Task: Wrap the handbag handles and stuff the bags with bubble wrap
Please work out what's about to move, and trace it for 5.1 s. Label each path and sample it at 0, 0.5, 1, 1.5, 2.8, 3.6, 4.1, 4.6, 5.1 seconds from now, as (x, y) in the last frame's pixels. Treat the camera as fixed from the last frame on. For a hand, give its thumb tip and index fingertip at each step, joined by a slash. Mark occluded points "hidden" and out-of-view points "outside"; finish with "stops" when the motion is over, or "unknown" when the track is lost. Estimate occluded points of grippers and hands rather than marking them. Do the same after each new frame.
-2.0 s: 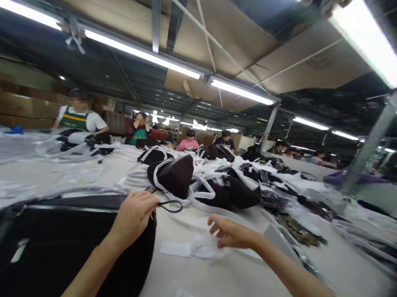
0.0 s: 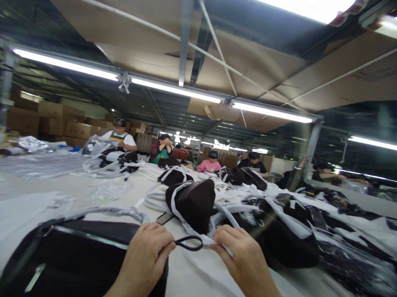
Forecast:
black handbag with white-wrapped handles: (81, 260) (83, 258) (78, 264) (75, 268) (73, 269) (69, 277) (74, 271) (71, 273) (30, 282)
white foam wrap piece: (208, 242) (207, 239) (200, 244) (200, 258) (201, 259) (187, 256) (178, 249) (166, 234) outside
left hand: (172, 241)/(170, 254) (172, 241)/(168, 257) (172, 246)/(170, 259) (172, 247)/(171, 259) (180, 251)/(185, 265) (172, 258)/(186, 250) (162, 252)/(169, 253) (164, 252)/(166, 255) (115, 290)/outside
right hand: (213, 244)/(215, 249) (215, 241)/(215, 244) (209, 243)/(201, 243) (195, 268)/(189, 246) (199, 269)/(191, 253) (193, 261)/(188, 254) (182, 254)/(174, 251) (170, 244)/(158, 226) (148, 295)/(132, 277)

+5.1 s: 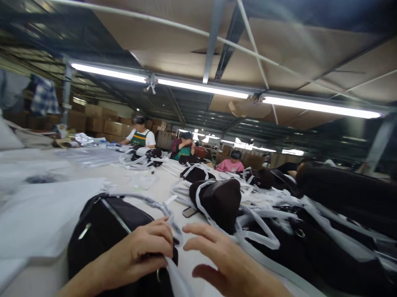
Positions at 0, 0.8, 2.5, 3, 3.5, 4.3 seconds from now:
black handbag with white-wrapped handles: (115, 239) (103, 247) (115, 255) (121, 253) (125, 250) (130, 246)
white foam wrap piece: (176, 276) outside outside (8, 293) outside (27, 273)
left hand: (170, 260)/(174, 271) outside outside (43, 290)/(59, 271) outside (50, 293)/(64, 290)
right hand: (195, 271)/(182, 254) outside/(109, 233) outside (68, 291)/outside (69, 285)/outside (58, 295)/outside

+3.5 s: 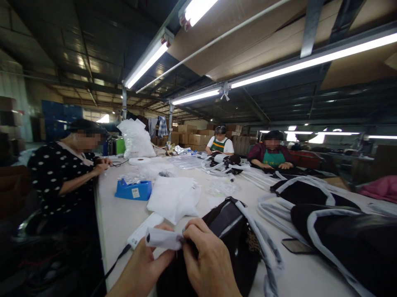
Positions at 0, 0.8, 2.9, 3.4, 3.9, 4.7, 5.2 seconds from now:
black handbag with white-wrapped handles: (223, 239) (227, 238) hidden hidden (246, 263) (229, 249) (227, 249)
white foam wrap piece: (164, 239) (173, 221) hidden hidden outside (247, 288) (249, 293)
left hand: (176, 247)/(180, 246) (184, 239)/(188, 243) unknown

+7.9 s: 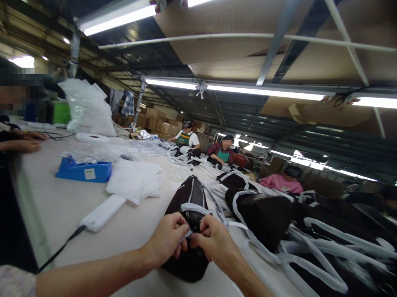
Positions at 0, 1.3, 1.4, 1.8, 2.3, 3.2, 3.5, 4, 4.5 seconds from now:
black handbag with white-wrapped handles: (187, 221) (188, 219) (192, 215) (195, 214) (197, 221) (188, 215) (187, 215) (184, 221) (184, 221)
white foam wrap piece: (187, 233) hidden hidden hidden hidden (174, 217) (169, 219) (169, 219) (174, 226)
left hand: (192, 226)/(188, 229) (181, 222)/(178, 228) (180, 222)/(177, 229) (180, 223)/(176, 233) (180, 218)/(181, 221) (174, 218)/(174, 227) stops
right hand: (197, 239)/(201, 230) (188, 200)/(177, 197) (182, 195)/(173, 196) (186, 210)/(169, 216) (182, 212)/(183, 213) (195, 235)/(192, 225) (188, 221)/(185, 217) (185, 209)/(188, 218) (180, 217)/(183, 228)

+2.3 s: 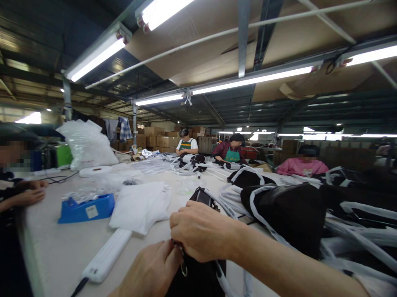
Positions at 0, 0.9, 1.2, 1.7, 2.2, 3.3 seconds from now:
black handbag with white-wrapped handles: (202, 252) (185, 248) (184, 248) (180, 259) (179, 259) (192, 240)
white foam wrap piece: hidden (175, 251) (169, 257) (168, 256) (177, 263) (164, 250)
left hand: (178, 255)/(183, 256) (174, 254)/(176, 266) (175, 255)/(176, 266) (174, 253)/(176, 263) (176, 256)/(179, 265) (159, 266)/(170, 260)
right hand: (183, 243)/(184, 244) (201, 273)/(194, 261) (192, 254)/(186, 250) (185, 238)/(191, 251) (178, 253)/(186, 267) (174, 225)/(162, 216)

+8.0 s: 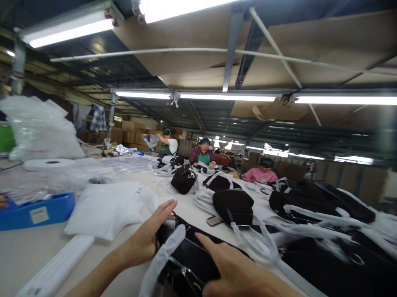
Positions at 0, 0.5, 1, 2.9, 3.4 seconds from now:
black handbag with white-wrapped handles: (198, 260) (190, 268) (193, 267) (208, 270) (197, 258)
left hand: (171, 237)/(176, 203) (168, 230)/(176, 230) (178, 232)/(185, 235) (214, 268)/(214, 272) (184, 229)/(182, 226)
right hand: (209, 296)/(196, 231) (193, 295)/(177, 278) (186, 276)/(174, 275) (211, 272)/(194, 261) unknown

